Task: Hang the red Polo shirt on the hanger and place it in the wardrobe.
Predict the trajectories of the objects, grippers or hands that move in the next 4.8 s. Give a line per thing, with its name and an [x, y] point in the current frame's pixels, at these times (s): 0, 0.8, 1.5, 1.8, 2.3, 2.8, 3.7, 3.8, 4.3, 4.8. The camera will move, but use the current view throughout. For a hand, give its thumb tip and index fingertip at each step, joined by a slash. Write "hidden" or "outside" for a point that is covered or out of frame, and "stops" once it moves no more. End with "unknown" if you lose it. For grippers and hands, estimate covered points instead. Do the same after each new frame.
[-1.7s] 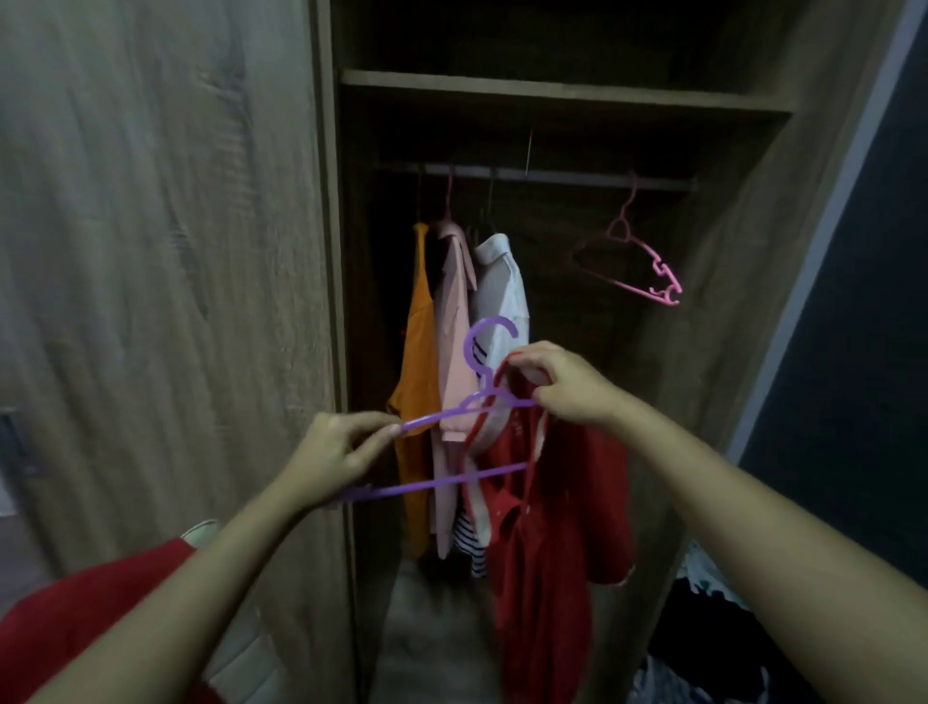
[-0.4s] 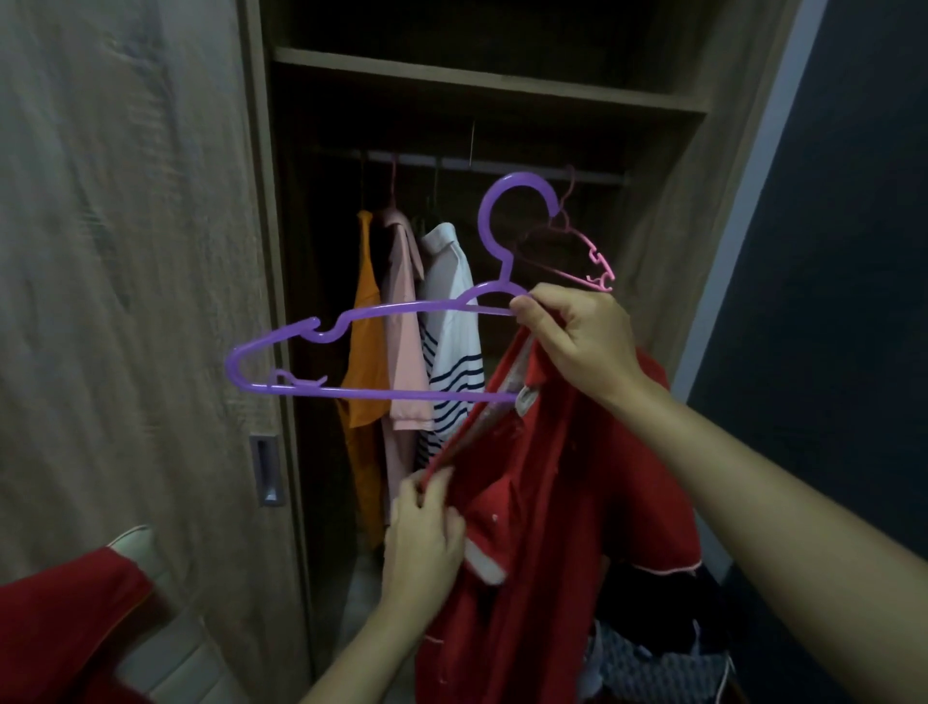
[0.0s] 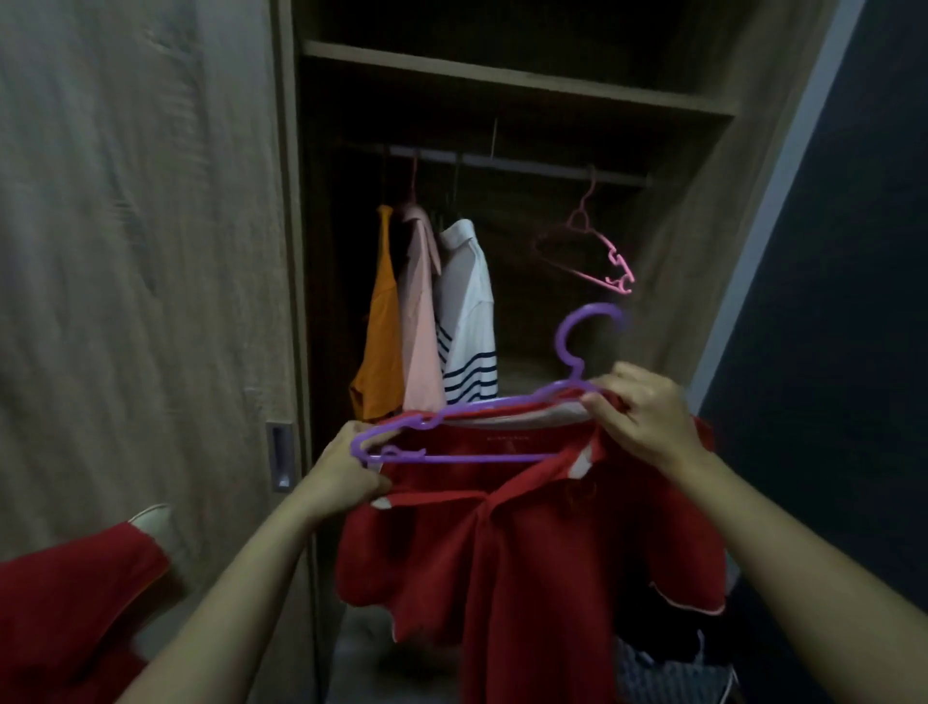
red polo shirt with white trim: [534, 552] [475, 565] [460, 524] [473, 515] [447, 495] [419, 506] [498, 405] [522, 387] [536, 349] [520, 306]
purple plastic hanger: [558, 395] [521, 397] [515, 346] [500, 329] [471, 303] [439, 312] [527, 266] [538, 250] [547, 209] [518, 174]
left hand: [385, 487]/[401, 438] [422, 430]/[407, 400] [350, 368]/[363, 343] [383, 368]/[373, 364] [365, 319]/[360, 328] [330, 330]/[339, 340] [486, 283]/[451, 294] [507, 275]/[472, 285] [504, 243]/[480, 228] [475, 255]/[461, 216]
right hand: [587, 386]/[584, 387] [541, 400]/[544, 397] [586, 363]/[572, 361] [575, 338]/[562, 336] [618, 345]/[606, 361] [597, 468]/[597, 472] [526, 263]/[509, 272] [521, 241]/[501, 259] [527, 227]/[528, 229] [508, 204]/[514, 207]

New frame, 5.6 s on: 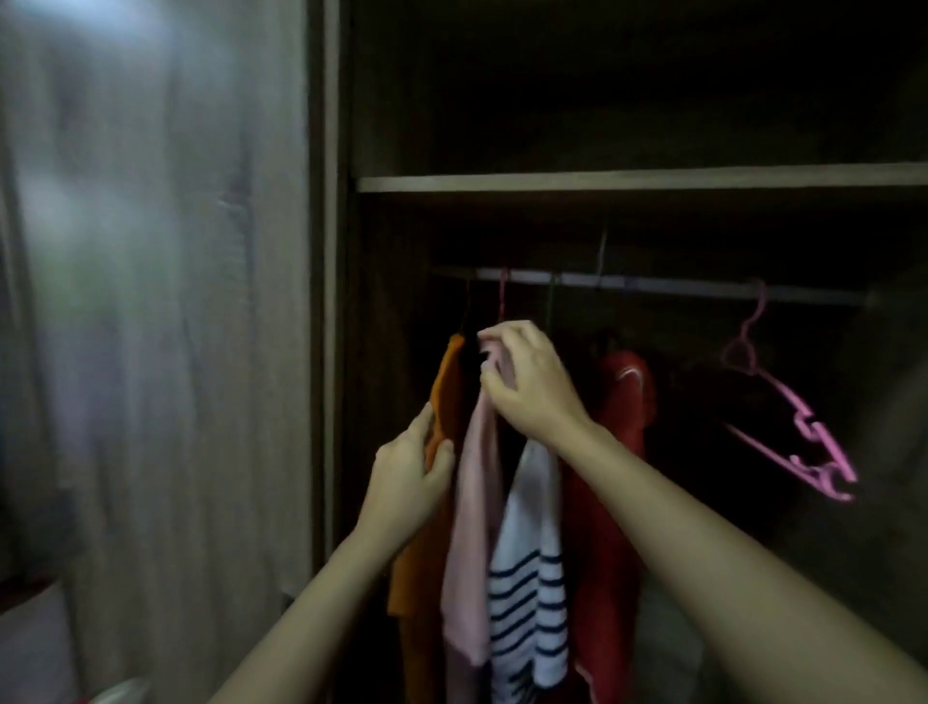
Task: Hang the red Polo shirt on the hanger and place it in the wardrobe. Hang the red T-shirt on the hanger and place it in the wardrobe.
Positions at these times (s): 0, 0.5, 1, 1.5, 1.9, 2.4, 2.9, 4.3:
left hand: [450, 434]/[432, 390] outside outside outside outside outside/[241, 690] outside [479, 684]/[462, 664]
right hand: [485, 364]/[479, 337] [88, 636]/[133, 598] outside outside [34, 700]/[50, 693] outside/[338, 655] outside outside

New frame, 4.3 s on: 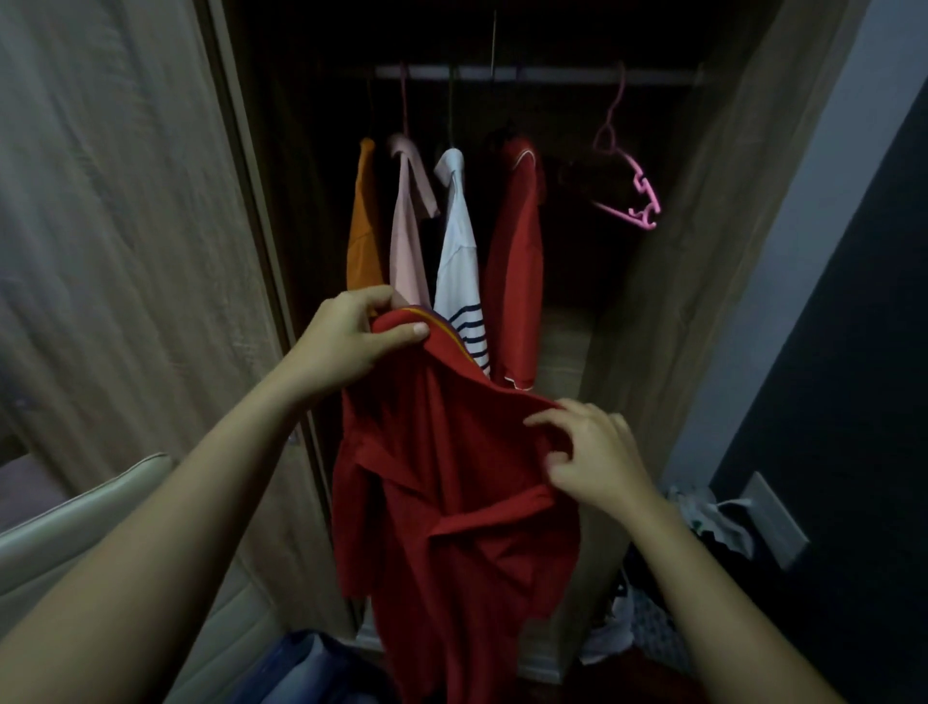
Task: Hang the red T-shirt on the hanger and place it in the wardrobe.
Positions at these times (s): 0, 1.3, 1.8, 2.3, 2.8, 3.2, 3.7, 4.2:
red shirt with yellow trim: [450, 501] [473, 515] [463, 532] [451, 526] [440, 528] [486, 494] [620, 437] [617, 392]
left hand: [430, 325]/[418, 320] [380, 397]/[391, 378] [368, 419]/[381, 389] [312, 406]/[336, 401] [326, 384]/[342, 373] [405, 313]/[412, 295] [616, 166]/[608, 164] [661, 161]/[641, 155]
right hand: [548, 448]/[524, 429] [647, 405]/[611, 394] [575, 412]/[568, 384] [607, 425]/[567, 412] [604, 460]/[567, 439] [615, 344]/[577, 335] [633, 288]/[603, 279] [669, 272]/[635, 265]

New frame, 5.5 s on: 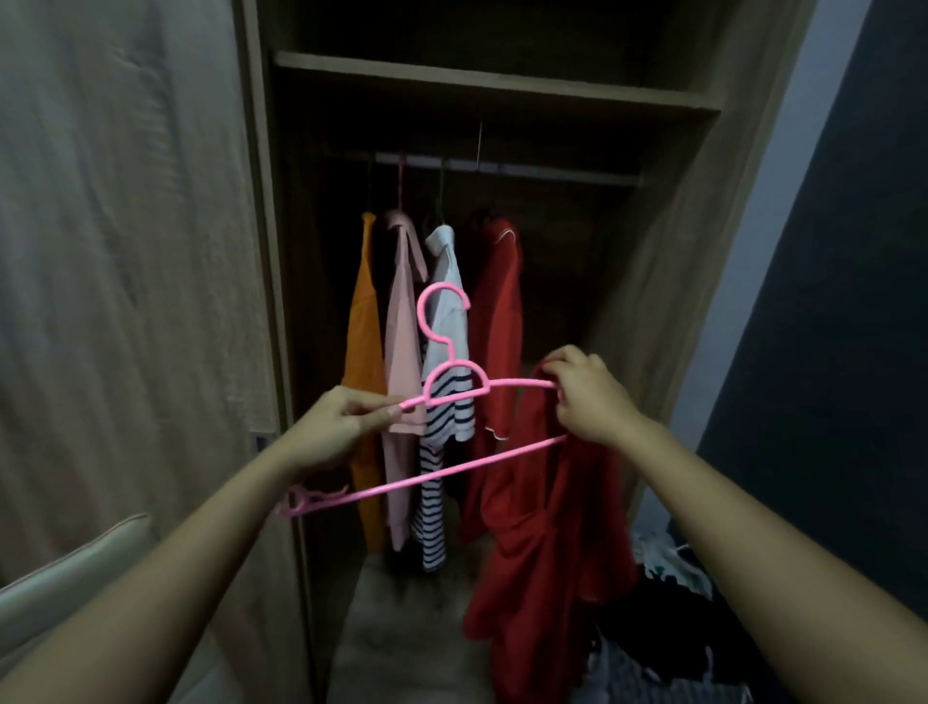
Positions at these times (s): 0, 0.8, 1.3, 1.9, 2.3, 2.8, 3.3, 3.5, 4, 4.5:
red shirt with yellow trim: [551, 544] [586, 529] [578, 547] [483, 528] [441, 500] [436, 490] [440, 469] [454, 460] [537, 457] [576, 383]
pink plastic hanger: [457, 399] [501, 346] [588, 392] [513, 391] [497, 334] [439, 311] [464, 287] [482, 285] [580, 272] [570, 241]
left hand: [399, 412]/[416, 403] [504, 522]/[510, 497] [430, 493]/[449, 442] [368, 422]/[373, 381] [391, 363]/[366, 332] [331, 332]/[330, 325] [335, 326]/[337, 306] [358, 326]/[354, 326] [580, 345]/[533, 342] [526, 263]/[491, 239]
right hand: [562, 401]/[541, 370] [536, 315]/[573, 340] [622, 359]/[648, 387] [533, 366]/[565, 386] [529, 312]/[545, 336] [542, 301]/[527, 326] [557, 310]/[550, 297] [546, 305]/[558, 271] [555, 271]/[550, 291] [567, 257]/[559, 256]

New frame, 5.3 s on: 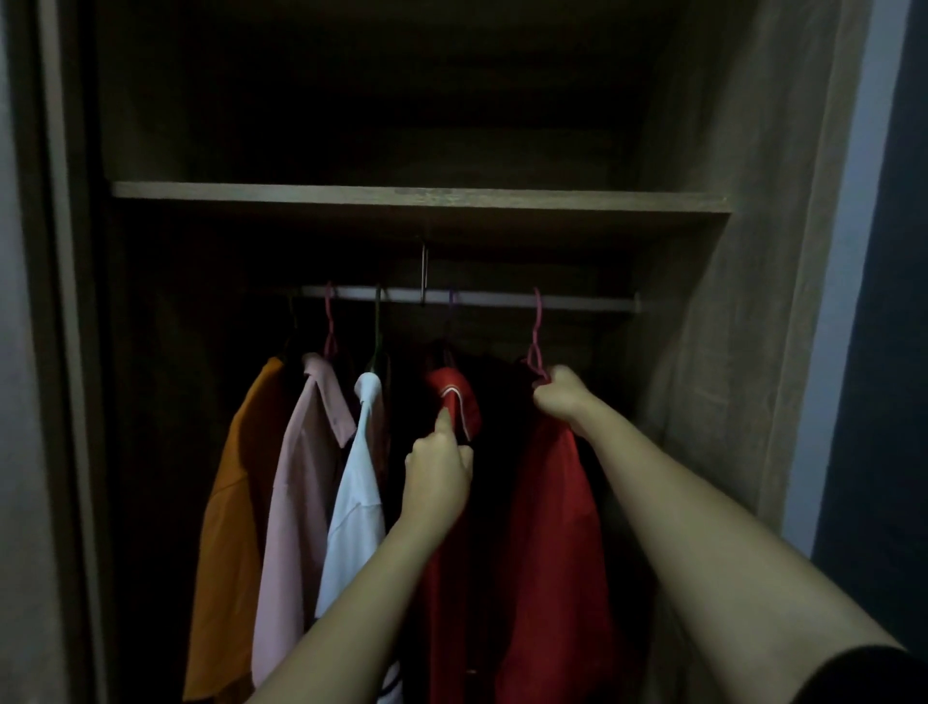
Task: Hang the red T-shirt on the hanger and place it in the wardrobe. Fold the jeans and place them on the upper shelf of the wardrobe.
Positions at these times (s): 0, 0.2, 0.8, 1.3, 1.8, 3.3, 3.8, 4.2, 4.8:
red shirt with yellow trim: [558, 566] [564, 578] outside stops
left hand: [455, 449]/[448, 395] [453, 451]/[446, 409] [237, 657]/[229, 603] outside unknown
right hand: [536, 392]/[534, 384] [539, 401]/[543, 392] [315, 498]/[323, 460] outside unknown

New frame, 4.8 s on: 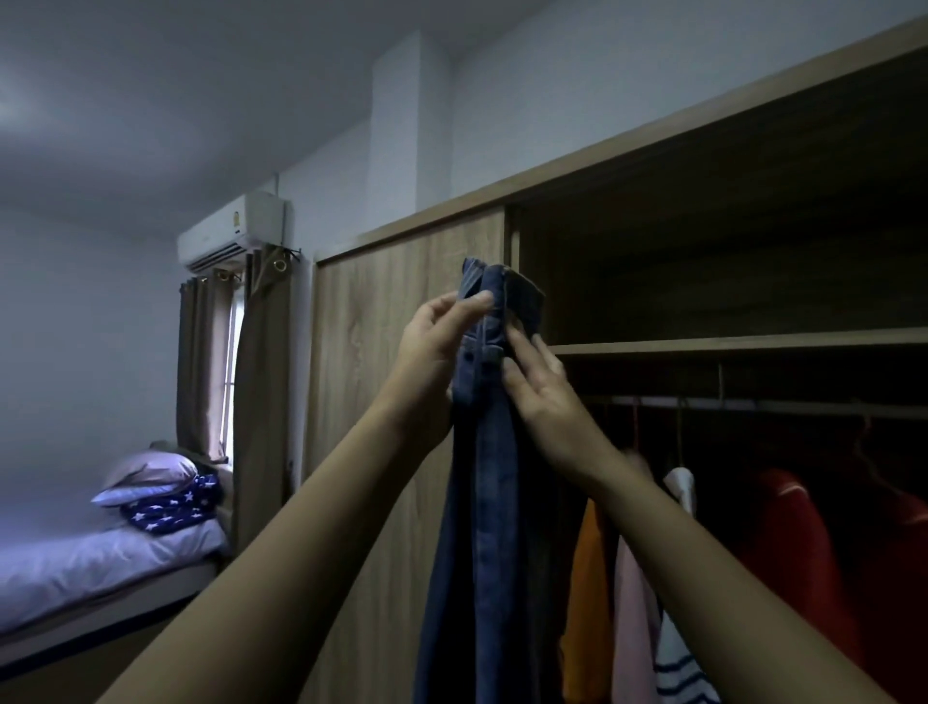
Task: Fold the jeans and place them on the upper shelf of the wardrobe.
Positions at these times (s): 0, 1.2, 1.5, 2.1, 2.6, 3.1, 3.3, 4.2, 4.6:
blue jeans: [486, 494] [455, 591] [446, 622] outside outside outside outside outside outside
left hand: [489, 311]/[480, 304] [396, 361]/[380, 344] [329, 368]/[370, 389] [384, 599]/[385, 605] [350, 544]/[355, 538] [400, 568]/[384, 515] [375, 552]/[358, 509] [267, 510]/[302, 526] [327, 673]/[347, 676]
right hand: [499, 356]/[495, 310] [551, 563]/[529, 576] [541, 518]/[517, 526] [562, 608]/[550, 589] [565, 540]/[555, 524] [614, 557]/[602, 545] outside/[544, 657] [484, 550]/[492, 552] outside/[494, 676]

